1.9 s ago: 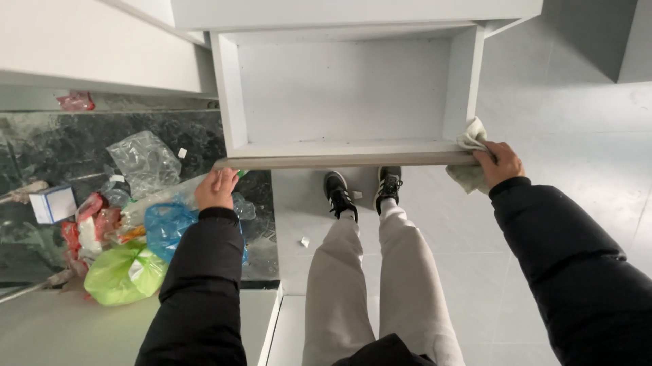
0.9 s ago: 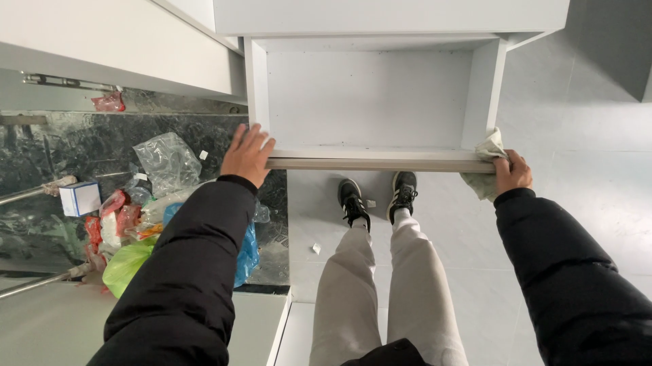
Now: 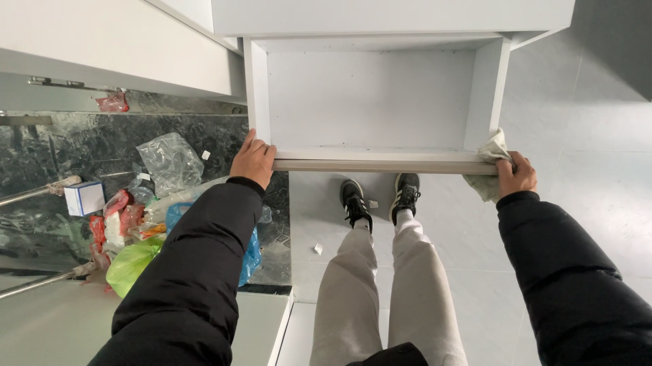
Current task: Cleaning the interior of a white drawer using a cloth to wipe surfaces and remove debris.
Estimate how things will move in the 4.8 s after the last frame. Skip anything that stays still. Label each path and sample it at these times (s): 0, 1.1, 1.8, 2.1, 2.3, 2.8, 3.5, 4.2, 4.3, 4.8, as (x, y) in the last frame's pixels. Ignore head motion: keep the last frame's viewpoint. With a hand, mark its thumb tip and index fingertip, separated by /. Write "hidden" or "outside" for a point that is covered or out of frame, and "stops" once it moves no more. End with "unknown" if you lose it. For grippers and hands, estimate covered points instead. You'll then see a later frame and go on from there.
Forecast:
pale green cleaning cloth: (489, 167) (357, 150) (445, 50) (331, 64) (338, 45) (483, 45) (473, 128) (484, 125) (508, 80) (518, 104)
left hand: (274, 163)/(272, 148) (330, 177)/(301, 145) (325, 170)/(315, 140) stops
right hand: (500, 161)/(498, 156) (326, 164)/(335, 160) (440, 51)/(445, 54) (332, 78)/(331, 59) (336, 58)/(325, 35) (482, 60)/(492, 39) (467, 133)/(472, 131) (489, 120)/(496, 119) (514, 93)/(520, 73) (543, 115)/(542, 102)

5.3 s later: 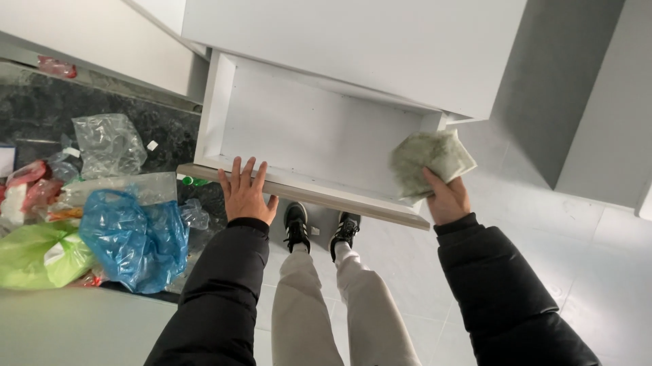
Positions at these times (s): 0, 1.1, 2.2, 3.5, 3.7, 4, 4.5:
pale green cleaning cloth: (430, 164) (297, 167) (258, 146) (250, 83) (265, 57) (230, 74) (381, 65)
left hand: (275, 195)/(264, 162) (220, 195)/(190, 149) (229, 185)/(192, 142) (228, 188)/(192, 147) (229, 187)/(192, 145) (228, 189)/(190, 147) (231, 210)/(187, 192)
right hand: (428, 170)/(436, 156) (289, 170)/(309, 180) (248, 158)/(242, 153) (268, 86)/(254, 84) (267, 112)/(252, 115) (247, 69)/(224, 60) (322, 147)/(313, 147)

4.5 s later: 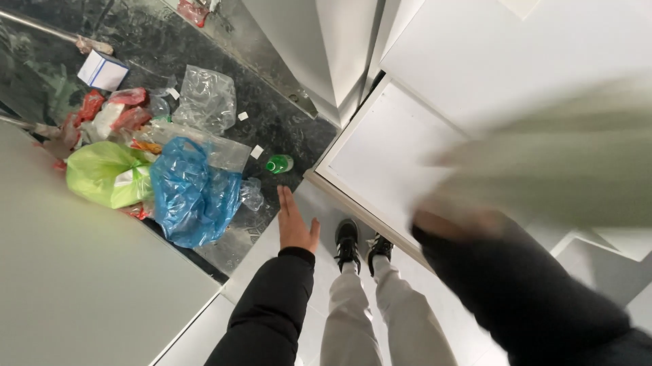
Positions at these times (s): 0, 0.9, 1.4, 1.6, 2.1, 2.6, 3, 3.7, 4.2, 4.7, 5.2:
pale green cleaning cloth: (550, 163) (361, 166) (410, 204) (464, 268) (356, 135) (378, 115) (504, 219) (430, 159) (496, 229) (462, 205) (496, 193)
left hand: (314, 221)/(285, 188) (321, 178)/(297, 169) (318, 182)/(292, 171) (318, 179)/(293, 170) (321, 180)/(293, 167) (325, 175)/(298, 163) (321, 183)/(294, 169) (313, 187)/(291, 171) (313, 183)/(291, 168) (316, 184)/(292, 168) (316, 185)/(297, 169)
right hand: (439, 207)/(430, 203) (342, 173)/(332, 164) (389, 212)/(384, 209) (444, 254)/(450, 258) (353, 159)/(355, 133) (391, 126)/(387, 97) (513, 225)/(517, 228) (422, 180)/(419, 151) (483, 235)/(479, 242) (474, 202)/(480, 201) (537, 188)/(525, 169)

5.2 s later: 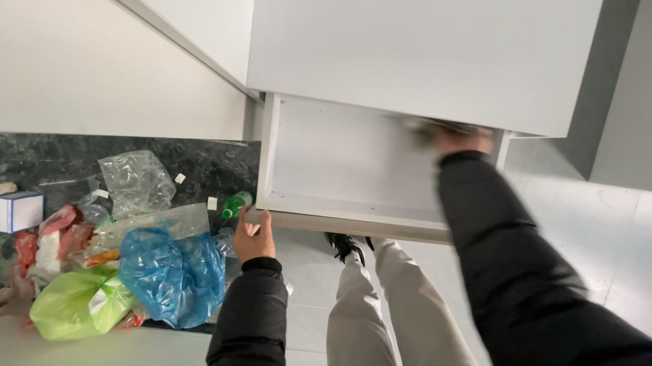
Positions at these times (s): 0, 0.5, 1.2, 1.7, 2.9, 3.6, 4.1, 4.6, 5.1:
pale green cleaning cloth: (433, 131) (292, 109) (295, 106) (435, 129) (446, 154) (435, 162) (429, 176) (435, 160) (441, 147)
left hand: (269, 216)/(245, 210) (269, 213)/(245, 208) (270, 213)/(243, 209) (268, 213)/(244, 209) (259, 221)/(235, 214) (354, 210)/(340, 192) (355, 204)/(340, 190) (350, 202)/(335, 191) (350, 204)/(336, 194)
right hand: (463, 108)/(446, 96) (343, 93)/(325, 82) (331, 102)/(305, 89) (485, 130)/(477, 113) (447, 157)/(464, 142) (444, 153)/(453, 151) (428, 171)/(438, 159) (436, 155)/(458, 143) (447, 150)/(465, 130)

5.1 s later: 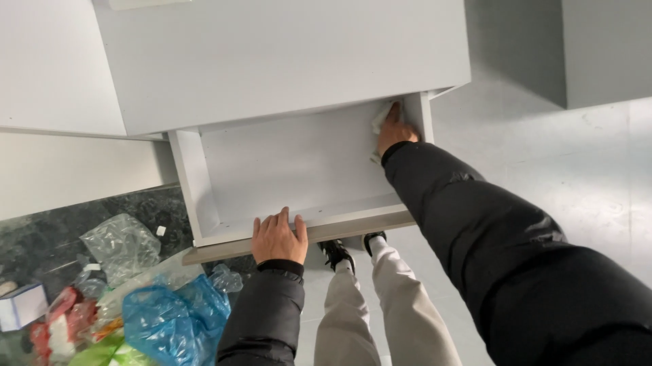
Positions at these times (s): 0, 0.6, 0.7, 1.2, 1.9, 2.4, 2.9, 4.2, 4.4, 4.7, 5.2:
pale green cleaning cloth: (381, 130) (382, 188) (387, 172) (302, 199) (248, 132) (233, 143) (243, 143) (233, 184) (239, 213) (234, 185) (269, 206)
left hand: (297, 216)/(286, 210) (301, 220)/(287, 212) (302, 220)/(289, 211) (302, 217)/(291, 210) (306, 213)/(295, 206) (309, 210)/(295, 202) (313, 212)/(298, 204) (197, 234)/(193, 228) (200, 238)/(197, 230) stops
right hand: (387, 132)/(398, 107) (384, 177)/(395, 170) (392, 162)/(405, 152) (309, 197)/(291, 204) (259, 142)/(244, 131) (247, 146)/(223, 137) (251, 144)/(223, 131) (248, 194)/(219, 181) (252, 206)/(234, 218) (247, 193)/(225, 186) (272, 197)/(261, 214)

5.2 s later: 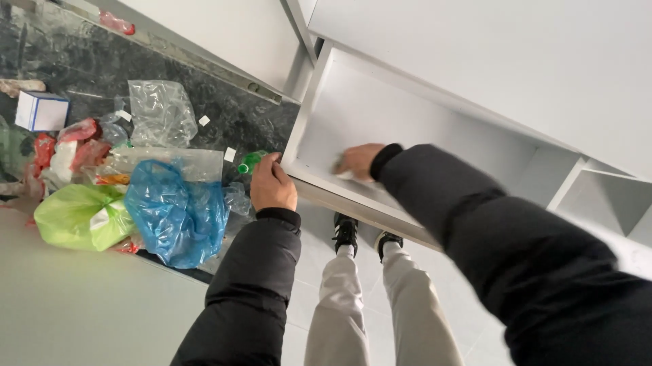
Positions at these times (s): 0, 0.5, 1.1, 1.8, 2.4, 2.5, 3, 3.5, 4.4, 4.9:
pale green cleaning cloth: (344, 170) (310, 153) (313, 143) (408, 165) (379, 184) (419, 201) (428, 164) (475, 222) (490, 227) (483, 216)
right hand: (354, 165)/(331, 172) (323, 159)/(300, 157) (327, 154)/(304, 145) (412, 173)/(404, 169) (382, 175)/(355, 177) (421, 191)/(391, 194) (426, 162)/(414, 146) (481, 232)/(469, 227) (500, 197)/(503, 199) (484, 218)/(488, 226)

